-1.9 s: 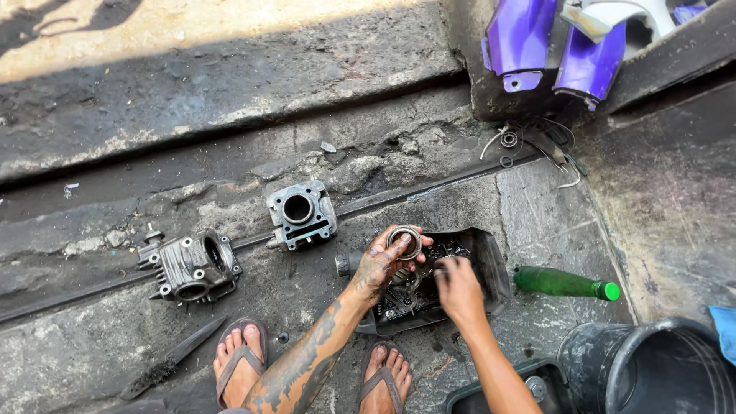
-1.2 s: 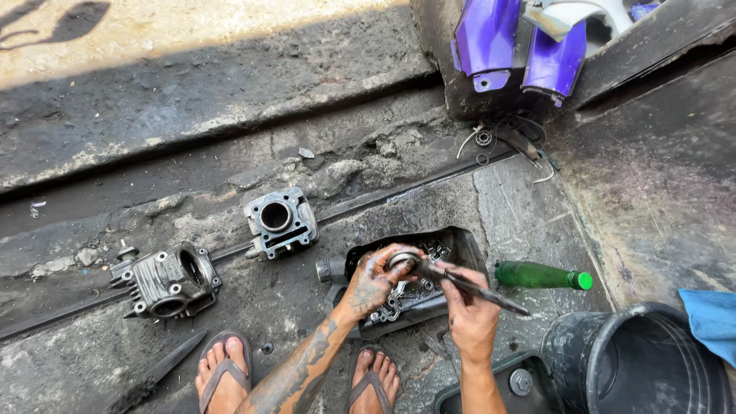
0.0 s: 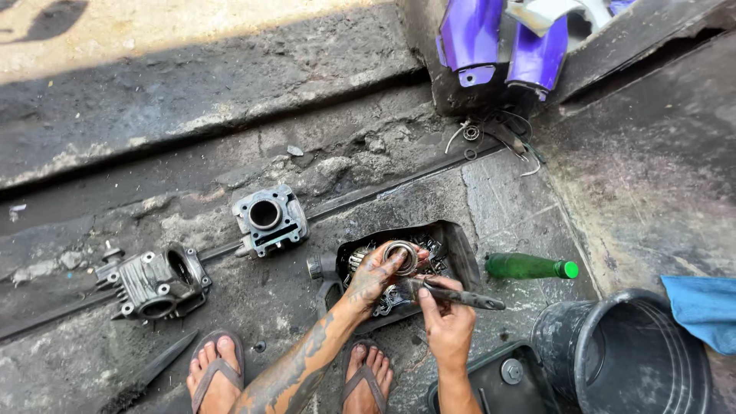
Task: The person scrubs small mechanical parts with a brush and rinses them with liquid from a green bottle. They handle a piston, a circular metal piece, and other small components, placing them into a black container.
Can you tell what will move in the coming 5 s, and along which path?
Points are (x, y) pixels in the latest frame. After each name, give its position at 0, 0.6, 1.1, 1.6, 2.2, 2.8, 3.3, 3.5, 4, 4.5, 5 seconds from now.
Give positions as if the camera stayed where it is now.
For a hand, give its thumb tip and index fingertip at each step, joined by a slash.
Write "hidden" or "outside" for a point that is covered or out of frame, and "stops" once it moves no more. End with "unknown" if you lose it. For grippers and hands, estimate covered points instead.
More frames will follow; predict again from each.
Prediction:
small round metal cap: (399, 256) (399, 259) (407, 275) (397, 274) (395, 282) (399, 271) (405, 278) (401, 278) (397, 289) (399, 291) (398, 265)
dark-handled paintbrush: (455, 297) (459, 281) (478, 273) (456, 293) (455, 309) (465, 294) (466, 299) (464, 300) (451, 304) (448, 303) (475, 296)
left hand: (404, 254)/(417, 251) (403, 258)/(410, 253) (414, 271)/(415, 268) (406, 272)/(408, 273) (406, 279)/(409, 278) (410, 273)/(408, 263) (415, 288)/(415, 275) (411, 287)/(411, 272) (395, 300)/(403, 278) (391, 298)/(404, 278) (386, 251)/(409, 250)
right hand: (425, 289)/(431, 278) (434, 274)/(438, 263) (449, 267)/(456, 257) (435, 279)/(441, 269) (431, 298)/(436, 288) (440, 287)/(445, 277) (439, 292)/(446, 282) (436, 294)/(440, 284) (425, 304)/(425, 294) (429, 304)/(429, 295) (454, 286)/(461, 277)

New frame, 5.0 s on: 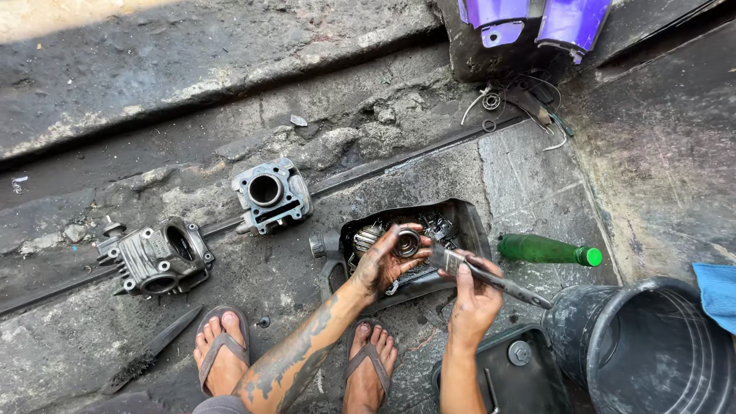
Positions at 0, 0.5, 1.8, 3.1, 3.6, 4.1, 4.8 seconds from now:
small round metal cap: (406, 243) (402, 240) (395, 238) (427, 242) (427, 251) (428, 236) (434, 240)
dark-handled paintbrush: (485, 277) (428, 285) (427, 273) hidden hidden hidden hidden
green plastic bottle: (547, 251) (547, 251) (547, 251) (510, 290) (525, 291) (522, 292) (528, 280)
left hand: (394, 229)/(418, 227) (386, 233)/(409, 226) (376, 218)/(408, 218) (414, 219)/(446, 221) (417, 218)/(449, 236) (439, 239)/(436, 214) (421, 224)/(442, 211)
right hand: (464, 267)/(472, 258) (414, 269)/(418, 256) (469, 281)/(470, 270) (538, 325)/(558, 286) (554, 328)/(572, 290) (555, 326)/(573, 286) (564, 320)/(580, 281)

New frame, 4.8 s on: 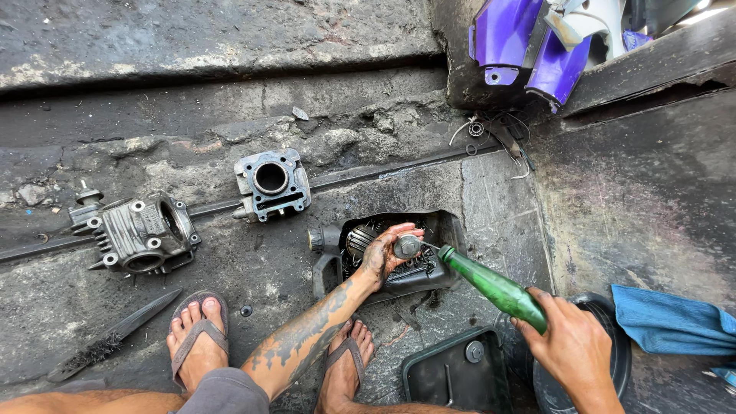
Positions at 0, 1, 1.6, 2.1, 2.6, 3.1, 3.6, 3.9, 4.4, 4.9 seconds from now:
small round metal cap: (407, 246) (410, 243) (415, 229) (389, 246) (380, 255) (385, 267) (397, 274) (395, 276) (454, 379) (471, 371)
green plastic bottle: (495, 287) (490, 303) (488, 292) (489, 294) (497, 293) stops
left hand: (397, 230)/(417, 219) (403, 226)/(416, 224) (398, 223)/(415, 212) (361, 229)/(378, 241) (352, 234)/(368, 254) (364, 249)/(372, 261) (372, 259)/(378, 265) (368, 261)/(375, 267) (360, 234)/(370, 242) (353, 219)/(361, 223)
right hand: (515, 324)/(531, 292) (506, 337)/(525, 305) (464, 308)/(493, 294) (446, 265)/(490, 278) (437, 307)/(466, 316) (381, 284)/(398, 274) (368, 289)/(398, 271) (367, 282)/(396, 267) (435, 365)/(455, 373) (445, 357)/(458, 357)

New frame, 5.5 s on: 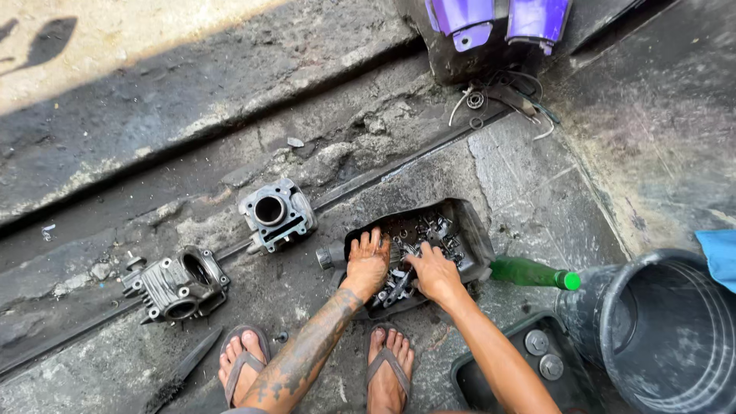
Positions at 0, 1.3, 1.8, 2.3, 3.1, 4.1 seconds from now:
dark-handled paintbrush: hidden (457, 263) (450, 278) (446, 250) (424, 272) (416, 290)
round finned metal cover: hidden (401, 247) (393, 240) (387, 239) (395, 250) (391, 249)
left hand: (387, 251)/(388, 235) (392, 250)/(405, 229) (370, 232)/(386, 220) (375, 237)/(382, 215) (376, 230)/(404, 226) (369, 230)/(398, 226)
right hand: (419, 281)/(407, 259) (440, 261)/(440, 252) (435, 272)/(436, 264) (433, 252)/(434, 245) (408, 277)/(405, 262) (402, 288)/(400, 277)

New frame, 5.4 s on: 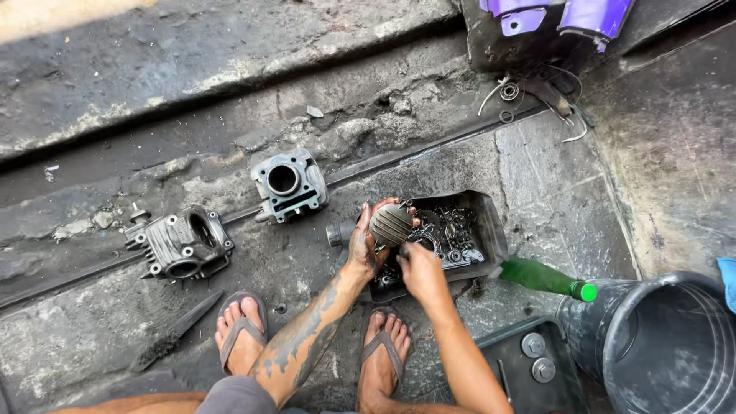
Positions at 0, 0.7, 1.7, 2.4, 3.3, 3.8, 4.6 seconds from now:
dark-handled paintbrush: (404, 252) (442, 242) (448, 241) (457, 245) (444, 263) (440, 264) (448, 273)
round finned metal cover: (391, 224) (403, 242) (406, 253) (407, 244) (405, 243) (406, 243) (396, 228)
left hand: (362, 204)/(396, 203) (377, 222)/(406, 220) (380, 224)/(409, 227) (387, 225)/(412, 223) (387, 216)/(410, 220) (388, 215)/(409, 219) (367, 214)/(397, 209)
right hand: (402, 256)/(405, 250) (435, 241)/(435, 228) (437, 236)/(437, 225) (441, 244)/(444, 229) (437, 254)/(438, 243) (431, 247)/(432, 237) (432, 265)/(437, 256)

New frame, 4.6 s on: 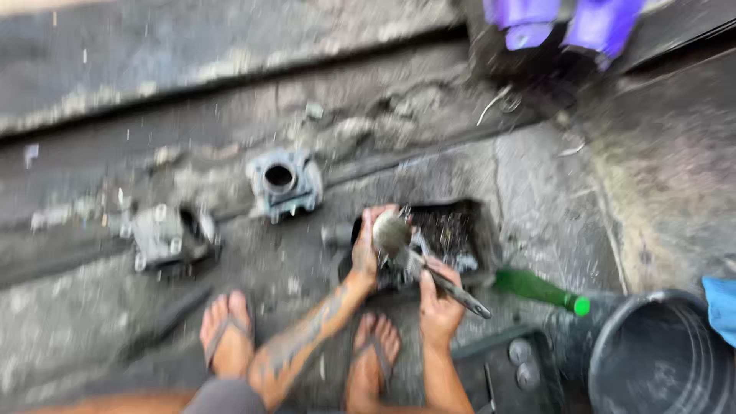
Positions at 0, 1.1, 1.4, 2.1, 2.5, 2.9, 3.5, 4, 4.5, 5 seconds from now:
dark-handled paintbrush: (444, 283) (407, 290) (371, 295) (371, 295) (371, 295) (371, 295) (371, 295) (371, 295) (369, 289) (412, 239)
green plastic bottle: (538, 291) (538, 291) (538, 291) (553, 306) (523, 327) (557, 296) (540, 296) stops
round finned metal cover: (390, 232) (389, 235) (392, 226) (415, 246) (441, 236) (418, 212) (386, 205) (385, 205) (369, 200) (384, 215)
left hand: (361, 216)/(391, 212) (357, 207)/(394, 206) (358, 202)/(401, 199) (418, 217)/(419, 218) (414, 209)/(436, 213) (385, 188)/(415, 182) (354, 181)/(388, 170) (358, 182)/(387, 171) (339, 175)/(377, 173) (354, 184)/(395, 189)
right hand: (425, 271)/(430, 263) (406, 288)/(400, 274) (485, 309)/(517, 318) (514, 308)/(552, 298) (534, 365)/(569, 334) (516, 289)/(554, 280) (504, 276)/(554, 287) (474, 311)/(497, 300) (381, 301)/(362, 266) (406, 230)/(406, 217)

